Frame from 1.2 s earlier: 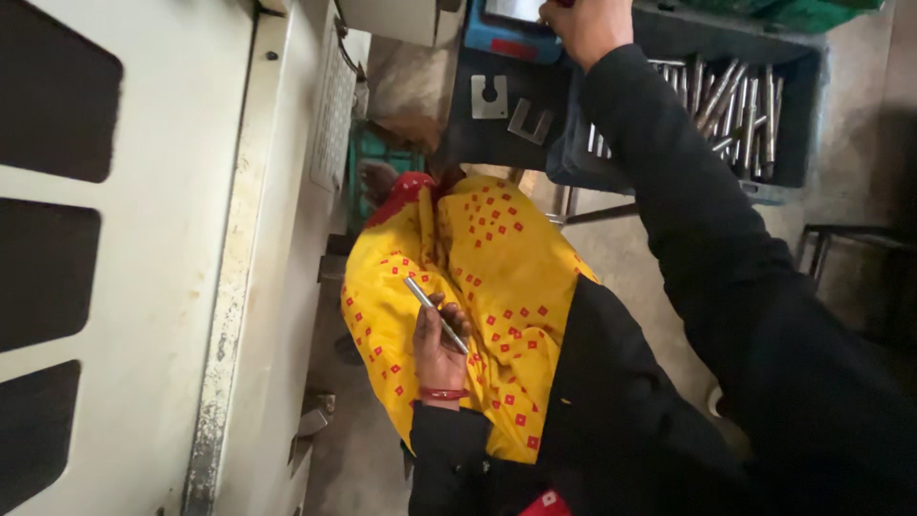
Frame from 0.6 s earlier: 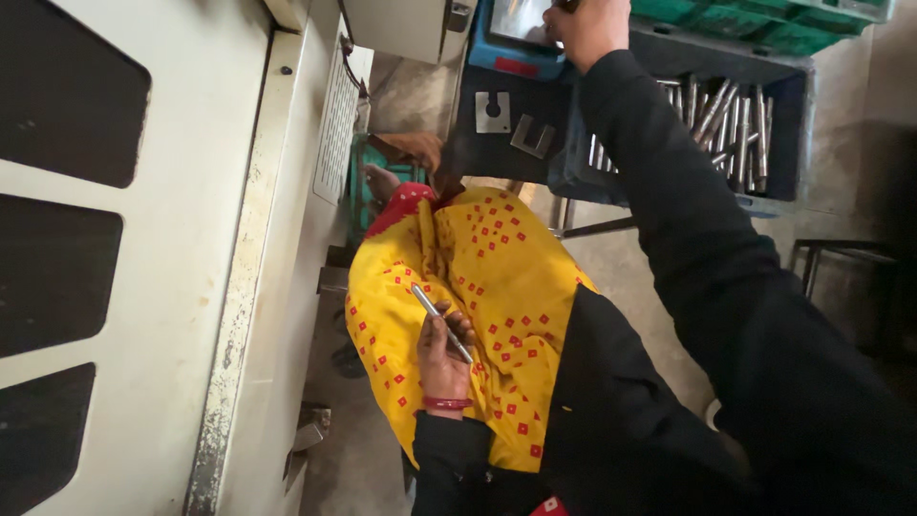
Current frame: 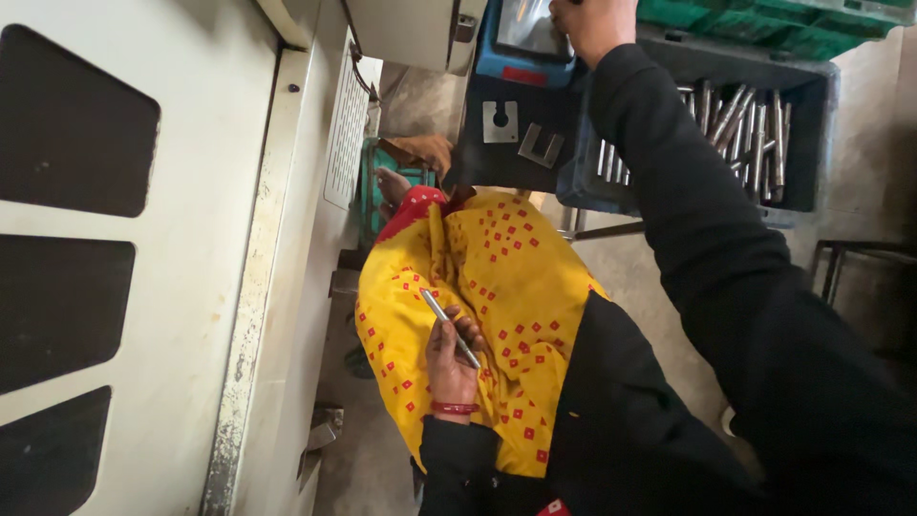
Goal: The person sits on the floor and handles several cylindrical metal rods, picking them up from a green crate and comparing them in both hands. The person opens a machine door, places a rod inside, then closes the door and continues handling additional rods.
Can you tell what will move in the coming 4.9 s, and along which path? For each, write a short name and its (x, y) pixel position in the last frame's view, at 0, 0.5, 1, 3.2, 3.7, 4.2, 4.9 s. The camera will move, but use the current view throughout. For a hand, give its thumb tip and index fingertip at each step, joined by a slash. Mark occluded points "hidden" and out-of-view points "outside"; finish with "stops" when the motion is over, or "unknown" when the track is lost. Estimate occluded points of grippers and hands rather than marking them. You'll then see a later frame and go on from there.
shiny steel rod: (450, 328) (449, 323) (444, 323) (464, 320) (474, 324) (484, 327) (490, 323)
left hand: (444, 325)/(454, 310) (444, 322)/(454, 306) (435, 324)/(441, 302) (447, 320)/(444, 284) (458, 317)/(455, 285) (468, 323)/(464, 291) (459, 314)/(468, 284)

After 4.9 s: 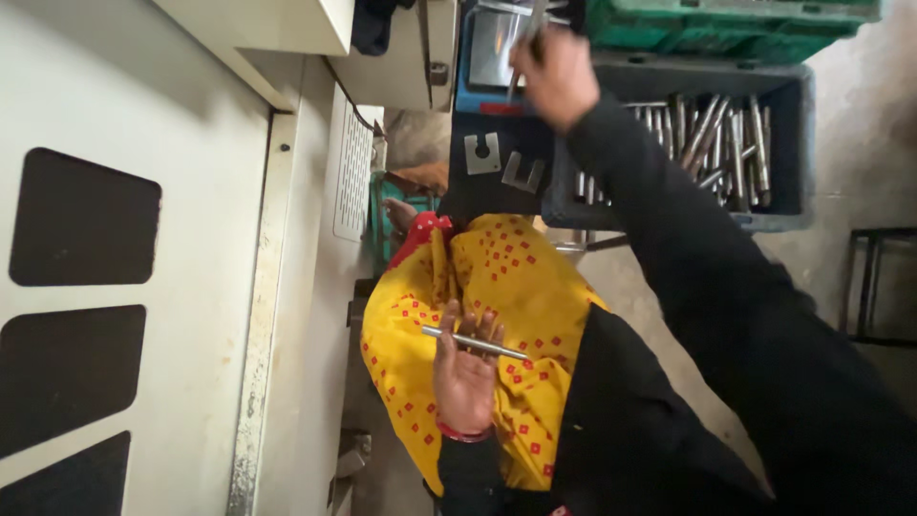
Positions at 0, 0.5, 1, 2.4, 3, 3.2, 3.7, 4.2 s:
shiny steel rod: (474, 343) (513, 201) (567, 124) (454, 348) (434, 378) (430, 380) (442, 428) (443, 346)
shiny steel rod: (527, 43) (529, 210) (571, 121) (499, 315) (469, 342) (458, 361) (482, 398) (447, 335)
metal gauge plate with keyhole slot: (483, 153) (483, 153) (446, 155) (387, 334) (424, 379) (423, 379) (439, 395) (427, 362)
left hand: (442, 334)/(451, 303) (469, 211)/(487, 191) (445, 155)/(421, 151) (365, 312)/(390, 305) (397, 337)/(431, 347) (393, 337)/(426, 349) (401, 348)/(427, 359) (399, 323)/(424, 315)
right hand: (508, 56)/(518, 69) (523, 237)/(530, 221) (571, 147)/(583, 141) (479, 352)/(466, 341) (461, 382)/(455, 356) (453, 411)/(457, 366) (454, 445)/(491, 399) (457, 371)/(436, 332)

